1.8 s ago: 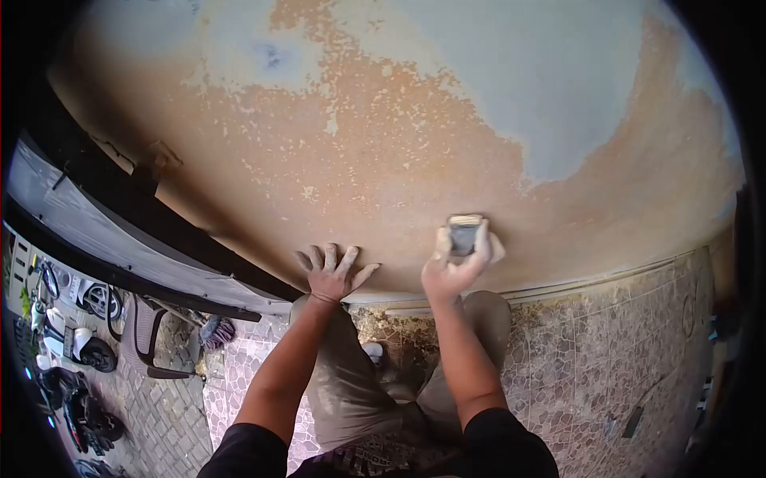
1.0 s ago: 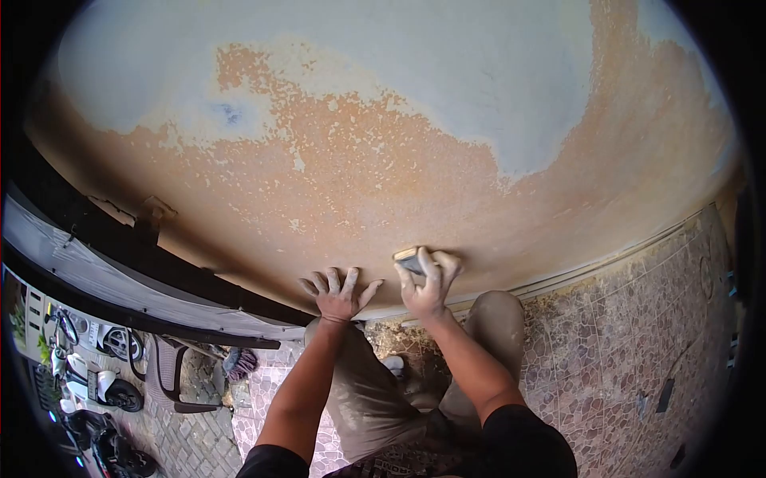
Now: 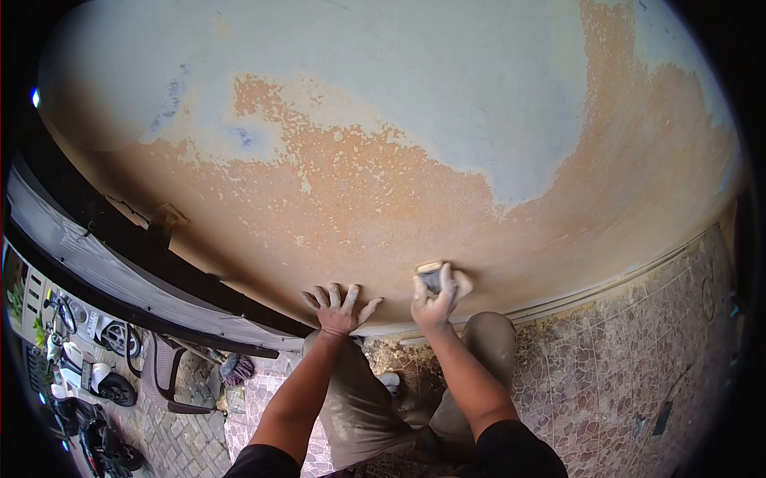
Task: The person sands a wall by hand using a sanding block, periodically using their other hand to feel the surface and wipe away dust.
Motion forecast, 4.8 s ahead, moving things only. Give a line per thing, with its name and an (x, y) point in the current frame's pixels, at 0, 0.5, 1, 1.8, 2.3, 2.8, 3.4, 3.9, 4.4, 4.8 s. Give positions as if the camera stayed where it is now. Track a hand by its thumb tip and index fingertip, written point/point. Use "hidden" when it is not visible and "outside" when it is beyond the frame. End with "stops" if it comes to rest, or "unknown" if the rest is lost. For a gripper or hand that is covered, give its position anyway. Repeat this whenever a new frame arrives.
sanding block wrapped in dark sandpaper: (432, 278) (399, 294) (407, 283) (415, 280) (470, 259) (448, 273) (423, 276) (521, 230) (479, 236) (504, 240)
right hand: (415, 276)/(443, 265) (396, 294)/(404, 281) (398, 286)/(413, 270) (406, 285)/(426, 269) (454, 255)/(490, 246) (425, 269)/(460, 259) (416, 276)/(437, 261) (499, 219)/(544, 215) (454, 234)/(500, 227) (482, 234)/(522, 232)

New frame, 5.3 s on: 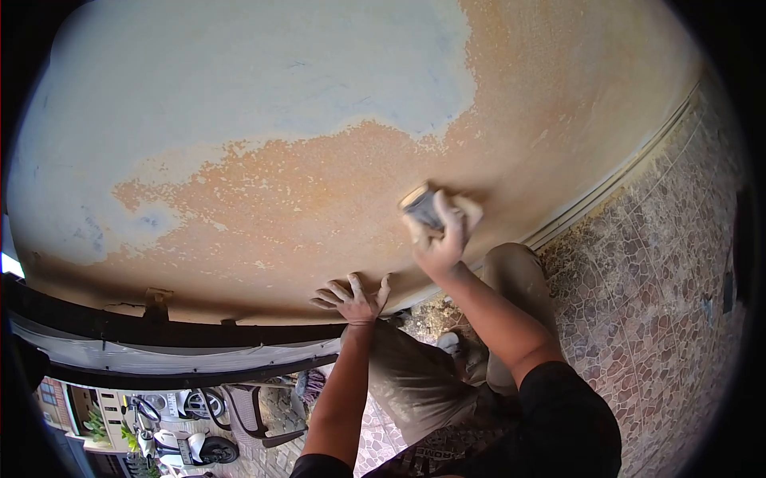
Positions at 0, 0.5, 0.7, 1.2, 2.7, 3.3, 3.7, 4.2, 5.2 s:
sanding block wrapped in dark sandpaper: (425, 208) (367, 258) (450, 179) (463, 181) (390, 227) (531, 167) (523, 167) (526, 168) (385, 235)
right hand: (404, 217)/(442, 194) (362, 271)/(363, 252) (427, 185)/(467, 162) (433, 185)/(479, 164) (384, 237)/(398, 216) (503, 165)/(533, 155) (505, 167)/(534, 158) (506, 170)/(537, 161) (397, 237)/(392, 216)

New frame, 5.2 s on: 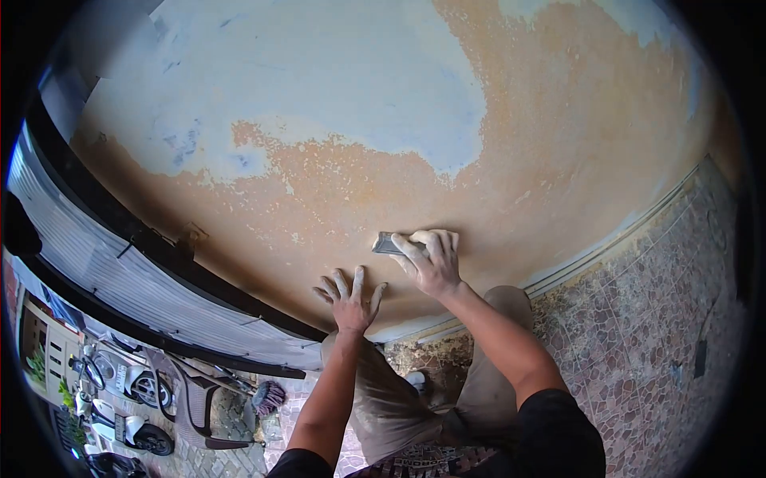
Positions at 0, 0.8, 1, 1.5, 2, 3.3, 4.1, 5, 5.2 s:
sanding block wrapped in dark sandpaper: (395, 244) (349, 238) (372, 183) (418, 210) (433, 310) (318, 237) (368, 224) (334, 221) (363, 217)
left hand: (381, 288)/(358, 267) (383, 299)/(367, 280) (385, 300)/(366, 279) (381, 298)/(351, 279) (407, 306)/(407, 286) (334, 242)/(304, 225) (365, 239)/(366, 214) (340, 233)/(323, 210) (367, 226)/(359, 209)
right hand: (402, 249)/(406, 228) (358, 242)/(355, 223) (362, 190)/(372, 164) (404, 224)/(422, 199) (441, 291)/(416, 303) (434, 236)/(451, 208) (440, 259)/(456, 235) (453, 228)/(473, 200) (444, 185)/(474, 153)

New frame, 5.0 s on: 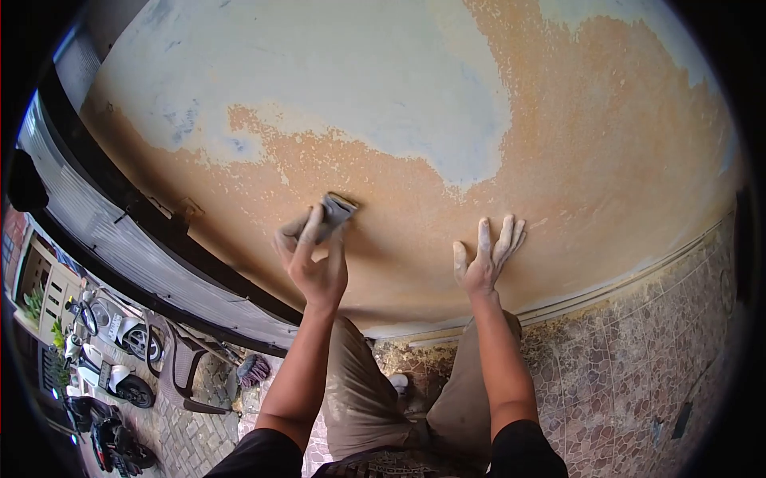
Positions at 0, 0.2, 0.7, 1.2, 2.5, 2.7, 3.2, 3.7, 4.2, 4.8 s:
sanding block wrapped in dark sandpaper: (329, 217) (361, 218) (350, 209) (350, 185) (373, 220) (287, 157) (359, 191) (357, 218) (331, 193) (316, 168)
left hand: (335, 231)/(318, 205) (364, 227)/(355, 210) (360, 218)/(339, 200) (361, 197)/(345, 173) (385, 223)/(383, 200) (309, 166)/(269, 151) (379, 198)/(356, 175) (373, 225)/(362, 201) (353, 203)/(325, 180) (338, 177)/(302, 159)
right hand: (457, 243)/(483, 218) (451, 199)/(490, 169) (453, 200)/(474, 157) (436, 111)/(443, 48) (435, 177)/(422, 135) stops

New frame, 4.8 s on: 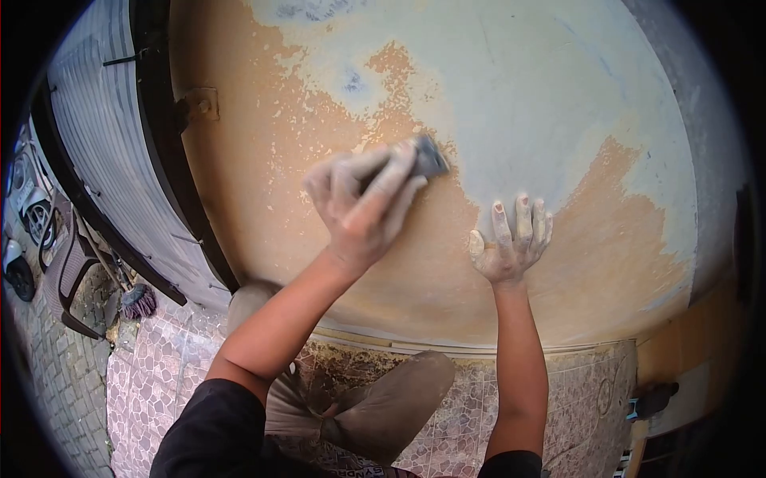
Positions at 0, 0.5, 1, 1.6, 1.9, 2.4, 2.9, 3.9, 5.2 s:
sanding block wrapped in dark sandpaper: (407, 164) (409, 238) (415, 227) (359, 123) (403, 227) (393, 186) (435, 155) (406, 242) (388, 244)
left hand: (413, 183)/(411, 151) (418, 245)/(435, 230) (427, 244)/(448, 227) (375, 147)/(357, 104) (400, 239)/(417, 220) (392, 203)/(396, 173) (433, 176)/(436, 143) (413, 255)/(439, 247) (392, 256)/(411, 244)
right hand: (475, 230)/(497, 201) (476, 233)/(497, 205) (479, 232)/(497, 203) (478, 234)/(494, 207) (480, 232)/(496, 205) (480, 234)/(495, 207) (492, 239)/(505, 208) stops

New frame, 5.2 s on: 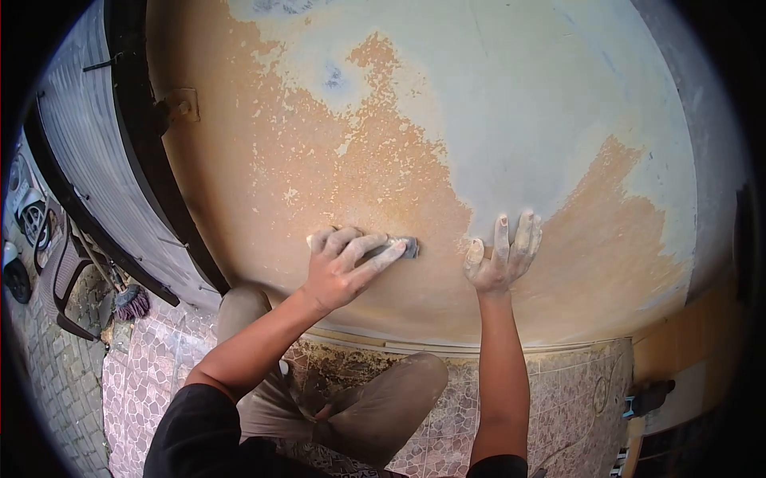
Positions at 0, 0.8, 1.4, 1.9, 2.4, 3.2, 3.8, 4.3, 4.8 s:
sanding block wrapped in dark sandpaper: (377, 246) (363, 232) (366, 243) (354, 205) (342, 154) (348, 211) (327, 127) (345, 142) (341, 143)
left hand: (381, 258)/(400, 247) (365, 241)/(363, 222) (368, 255)/(376, 240) (359, 222)/(354, 195) (354, 177)/(332, 141) (350, 237)/(367, 219) (347, 170)/(329, 135) (354, 168)/(339, 130) (349, 167)/(329, 132)
right hand: (482, 238)/(503, 212) (477, 246)/(501, 218) (476, 248)/(497, 219) (475, 251)/(495, 222) stops

